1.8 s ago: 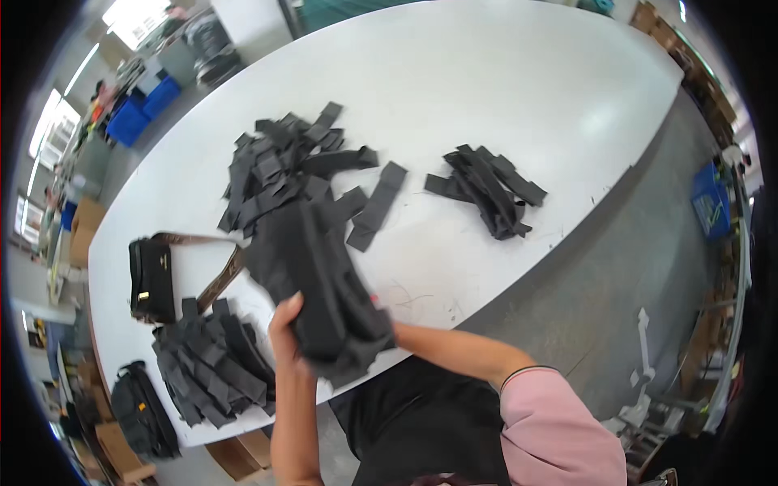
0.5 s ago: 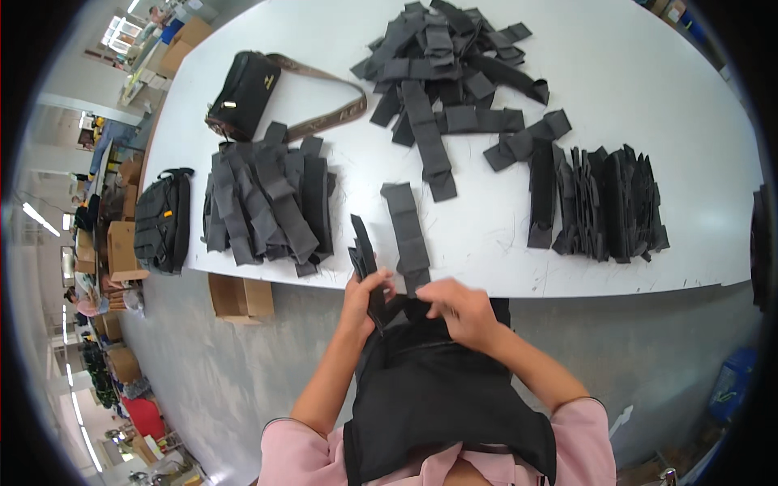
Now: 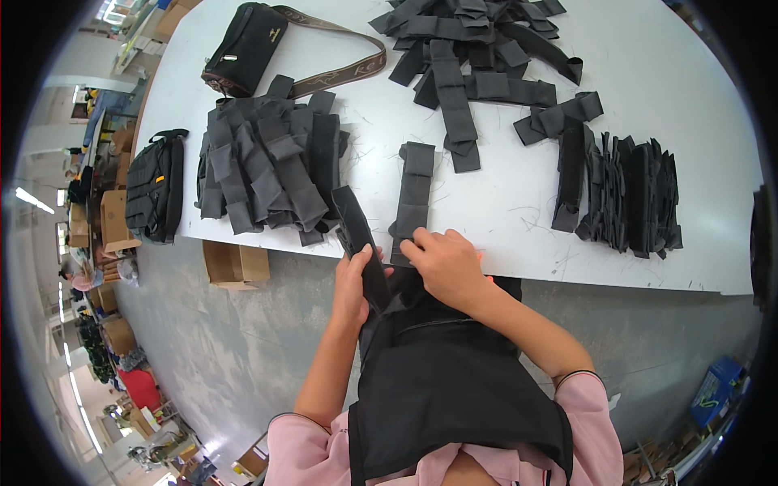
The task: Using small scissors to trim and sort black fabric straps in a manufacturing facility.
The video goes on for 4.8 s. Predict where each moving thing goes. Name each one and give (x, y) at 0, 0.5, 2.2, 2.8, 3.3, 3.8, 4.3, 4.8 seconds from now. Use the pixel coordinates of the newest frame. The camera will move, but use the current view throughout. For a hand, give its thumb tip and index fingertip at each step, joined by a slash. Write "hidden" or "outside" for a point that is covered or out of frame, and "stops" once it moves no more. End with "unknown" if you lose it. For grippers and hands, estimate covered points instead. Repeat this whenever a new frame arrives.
small scissors with orange cord: (408, 244) (401, 256) (456, 240) (435, 238) (458, 176) (453, 264) (426, 263) (413, 269)
bundle of black straps: (363, 249) (350, 250) (380, 237) (357, 241) (405, 205) (401, 247) (367, 248) (364, 249)
black fabric strap: (455, 107) (455, 107) (455, 107) (455, 107) (442, 195) hidden hidden hidden
black fabric strap: (513, 90) (513, 90) (513, 90) (513, 90) (513, 90) (458, 188) (439, 199) (439, 199)
left hand: (368, 244)/(374, 245) (349, 246)/(362, 248) (395, 233)/(388, 217) (368, 241)/(370, 220) (411, 198)/(409, 185) (408, 240)/(410, 230) (389, 248)/(371, 230) (382, 246)/(364, 228)
right hand: (418, 259)/(410, 248) (419, 263)/(411, 259) (451, 259)/(453, 239) (444, 250)/(438, 234) (440, 189)/(449, 182) (445, 265)/(438, 256) (437, 273)/(427, 262) (423, 279)/(417, 267)

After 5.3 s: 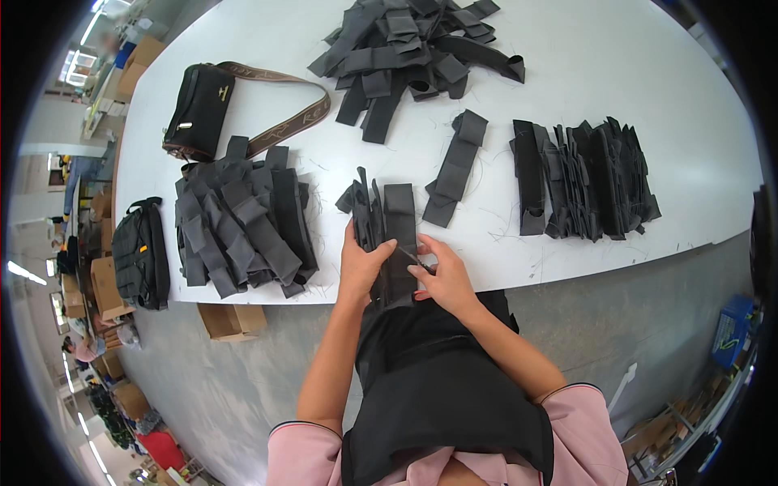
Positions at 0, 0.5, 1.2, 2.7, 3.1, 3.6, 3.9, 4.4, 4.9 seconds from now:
small scissors with orange cord: (418, 260) (410, 277) (416, 301) (371, 314) (425, 249) (554, 256) (579, 248) (538, 199) (448, 20)
bundle of black straps: (368, 237) (361, 286) (326, 280) (285, 323) (343, 314) (478, 197) (565, 176) stops
tangled pile of black straps: (407, 51) (407, 51) (407, 51) (407, 51) (407, 51) (407, 51) (407, 51) (407, 51) (395, 33)
black fabric strap: (456, 168) (456, 168) (456, 168) (456, 168) (388, 264) (536, 193) hidden hidden hidden
left hand: (390, 242)/(363, 217) (346, 260)/(360, 259) (349, 283)/(320, 267) (322, 340)/(292, 309) (366, 322)/(347, 297) (501, 211)/(467, 179) (557, 206)/(519, 166) (453, 99)/(435, 59) (415, 90)/(393, 54)
right hand: (412, 268)/(421, 237) (401, 272)/(388, 260) (433, 294)/(417, 281) (383, 314)/(378, 309) (426, 265)/(423, 238) (549, 254)/(562, 246) (582, 261)/(591, 232) (528, 192)/(524, 193) (440, 22)/(442, 27)

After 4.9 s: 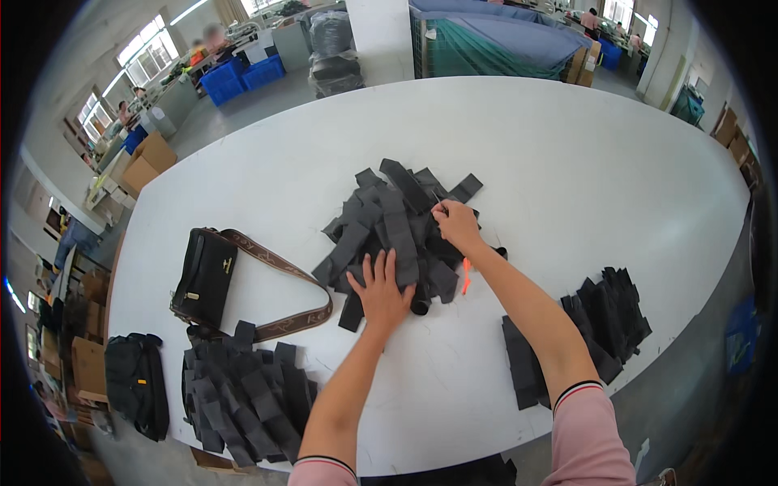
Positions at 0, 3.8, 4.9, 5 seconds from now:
small scissors with orange cord: (440, 207) (482, 75) (393, 357) (420, 417)
bundle of black straps: hidden hidden (344, 336) (358, 386)
tangled pile of black straps: (395, 237) hidden (419, 318) (419, 318)
right hand: (433, 210)/(435, 214) (443, 97)/(452, 87) (376, 379)/(376, 375) (406, 435)/(409, 433)

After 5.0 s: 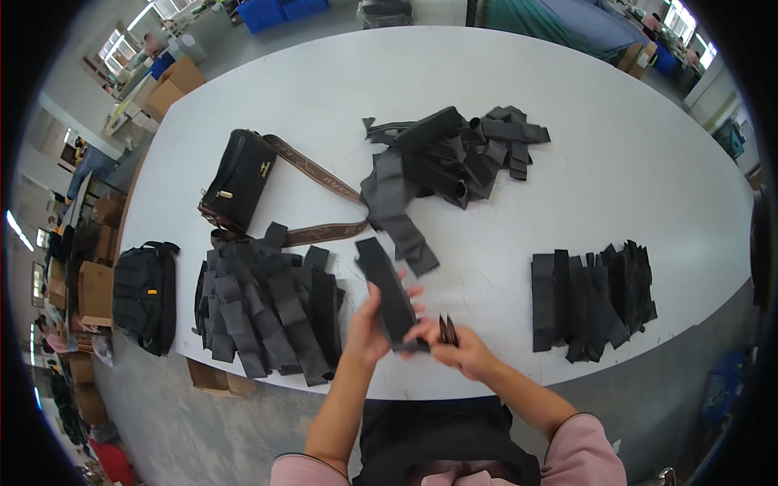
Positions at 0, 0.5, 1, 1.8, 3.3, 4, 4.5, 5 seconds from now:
small scissors with orange cord: (447, 332) (461, 381) (413, 405) (443, 402) (434, 378) (487, 375) (449, 385) (438, 374)
bundle of black straps: (389, 293) (359, 393) (360, 403) (350, 400) (382, 380) (358, 417) (373, 391) (374, 393)
black fabric strap: (407, 237) (407, 237) (407, 237) (407, 237) (404, 375) hidden hidden hidden
black fabric strap: hidden hidden hidden hidden (460, 325) (421, 368) (380, 382) (381, 385)
left hand: (371, 285)/(406, 279) (385, 397)/(386, 388) (376, 408)/(369, 391) (371, 406)/(364, 388) (402, 401)/(387, 380) (366, 409)/(372, 397) (372, 387)/(376, 362) (369, 387)/(376, 363)
right hand: (431, 349)/(433, 347) (450, 386)/(449, 378) (425, 409)/(417, 403) (445, 405)/(445, 396) (415, 382)/(421, 358) (465, 395)/(462, 379) (449, 392)/(449, 380) (444, 380)/(441, 371)

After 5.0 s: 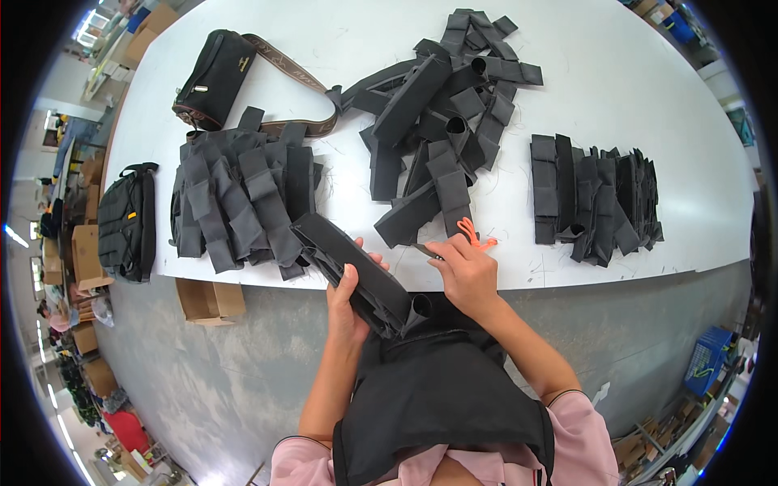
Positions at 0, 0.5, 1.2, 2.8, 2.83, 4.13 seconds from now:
small scissors with orange cord: (429, 253) (414, 254) (497, 221) hidden hidden (368, 257)
bundle of black straps: (355, 275) (352, 273) (379, 259) (357, 261) (357, 261) (311, 254)
black fabric strap: (450, 191) (450, 191) (468, 216) hidden hidden hidden
left hand: (347, 263)/(358, 241) (337, 259)/(355, 241) (386, 253)/(393, 231) (382, 269)/(378, 253) (382, 270)/(377, 254) (349, 276)/(336, 235)
right hand: (436, 260)/(433, 248) (427, 263)/(420, 250) (478, 244)/(493, 240) (417, 222)/(403, 209) (417, 221)/(405, 209) (390, 268)/(384, 260)

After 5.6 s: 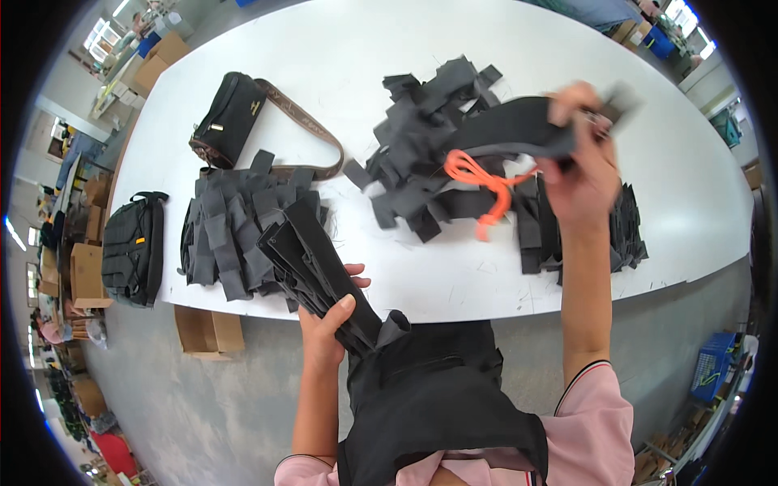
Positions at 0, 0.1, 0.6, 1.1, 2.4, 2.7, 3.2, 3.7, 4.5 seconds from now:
small scissors with orange cord: (602, 122) (645, 138) (556, 105) hidden (411, 312) (420, 310) (380, 307) (447, 331) (428, 325)
bundle of black straps: (322, 277) (334, 268) (304, 220) (400, 145) (383, 258) (363, 248) (364, 244) (283, 291) (388, 306)
tangled pile of black straps: (432, 146) (445, 146) (452, 170) (472, 160) (462, 193) stops
black fabric strap: (523, 125) (552, 121) (503, 153) (464, 135) (417, 288) (417, 288) (417, 288) (417, 288) hidden
left hand: (351, 298)/(346, 265) (370, 283)/(366, 254) (344, 244)/(333, 214) (427, 189)/(414, 139) (370, 284)/(355, 236) (367, 280)/(339, 234) (368, 280)/(340, 233) (321, 320)/(294, 278) (396, 326)/(396, 300)
right hand: (571, 115)/(558, 122) (579, 114)/(567, 123) (531, 105)/(519, 117) (485, 85)/(478, 99) (420, 317)/(413, 301) (417, 321)/(423, 304) (380, 320)/(387, 307) (449, 332)/(444, 322) (420, 322)/(422, 299)

